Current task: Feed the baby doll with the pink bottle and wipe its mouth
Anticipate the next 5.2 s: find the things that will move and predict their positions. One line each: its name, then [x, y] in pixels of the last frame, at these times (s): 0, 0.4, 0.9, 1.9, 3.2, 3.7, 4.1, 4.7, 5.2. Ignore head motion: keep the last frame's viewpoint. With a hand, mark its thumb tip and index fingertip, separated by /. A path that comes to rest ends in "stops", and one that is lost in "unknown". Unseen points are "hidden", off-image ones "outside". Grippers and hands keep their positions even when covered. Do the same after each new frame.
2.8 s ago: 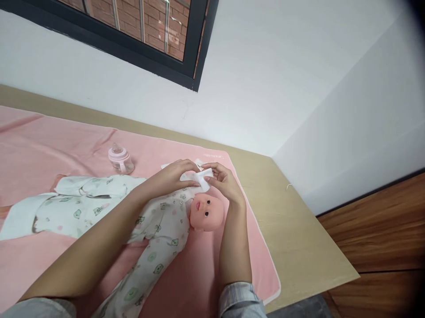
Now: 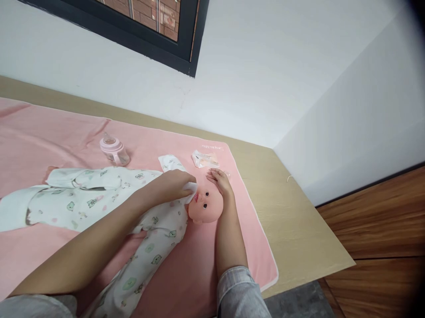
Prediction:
white folded wipe: [191, 190] [194, 189] [194, 195] [195, 193] [192, 194] [194, 192] [195, 190] [197, 197] [198, 194]
left hand: [187, 190]/[184, 193] [192, 188]/[194, 191] [192, 192]/[185, 196] [194, 191]/[190, 193] [189, 194]/[184, 197] [191, 191]/[190, 195] [193, 189]/[192, 195] [196, 194]/[188, 203] [196, 192]/[189, 197]

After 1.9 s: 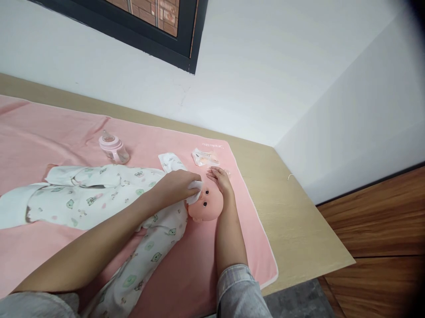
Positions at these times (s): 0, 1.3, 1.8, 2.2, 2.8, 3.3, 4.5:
white folded wipe: [195, 191] [192, 192] [194, 190] [195, 188] [197, 195] [198, 192] [181, 163]
left hand: [194, 189]/[190, 191] [188, 192]/[183, 195] [190, 189]/[189, 193] [193, 187]/[191, 193] [195, 193]/[188, 201] [195, 191]/[189, 195] [178, 163]/[183, 167]
right hand: [212, 169]/[212, 168] [212, 169]/[212, 168] [212, 169]/[212, 168] [211, 168]/[213, 168] [212, 168]/[213, 168] [212, 169]/[212, 168] [217, 161]/[213, 163]

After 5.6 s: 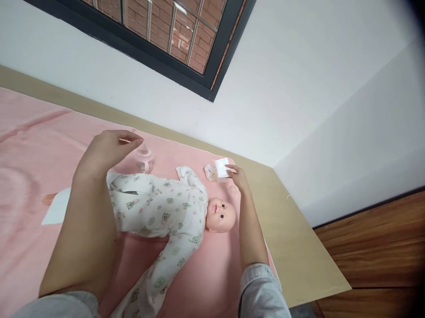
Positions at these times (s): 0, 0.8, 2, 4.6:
pink baby bottle: [143, 158] [143, 158] [162, 151] [238, 186]
clear bottle cap: [235, 188] [235, 188] [237, 189] [246, 180]
left hand: [142, 142]/[141, 143] [137, 161]/[137, 145] [169, 155]/[162, 138] unknown
right hand: [227, 171]/[224, 166] [240, 179]/[237, 176] [234, 186]/[241, 182] [239, 183]/[254, 179]

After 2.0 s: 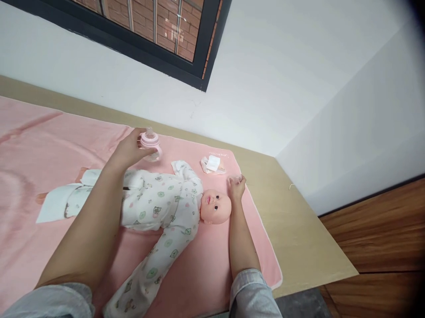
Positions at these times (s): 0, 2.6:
pink baby bottle: [151, 146] [235, 177]
clear bottle cap: [236, 180] [243, 171]
right hand: [231, 178]/[239, 173] [235, 174]/[252, 169]

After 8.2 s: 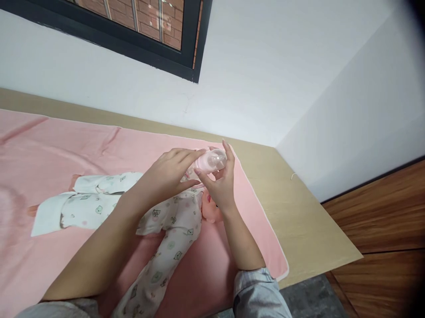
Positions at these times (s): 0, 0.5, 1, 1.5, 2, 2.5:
pink baby bottle: [203, 165] [198, 166] [149, 148] [126, 154] [126, 158] [123, 159]
clear bottle cap: [218, 159] [211, 161] [241, 155] [234, 174] stops
left hand: [199, 178]/[205, 154] [196, 174]/[202, 154] [150, 154]/[156, 134] [128, 162]/[122, 144] [129, 165]/[119, 148] [122, 160]/[92, 132]
right hand: [199, 171]/[225, 140] [199, 169]/[211, 145] [231, 155]/[244, 144] [231, 176]/[239, 167] [236, 170]/[241, 168] [240, 169]/[242, 168]

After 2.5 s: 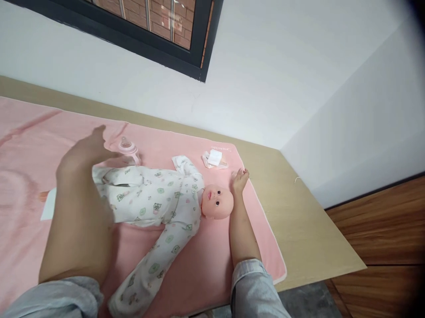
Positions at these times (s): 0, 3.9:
pink baby bottle: [128, 152] [134, 136]
left hand: [127, 153]/[101, 125] [143, 140]/[137, 127]

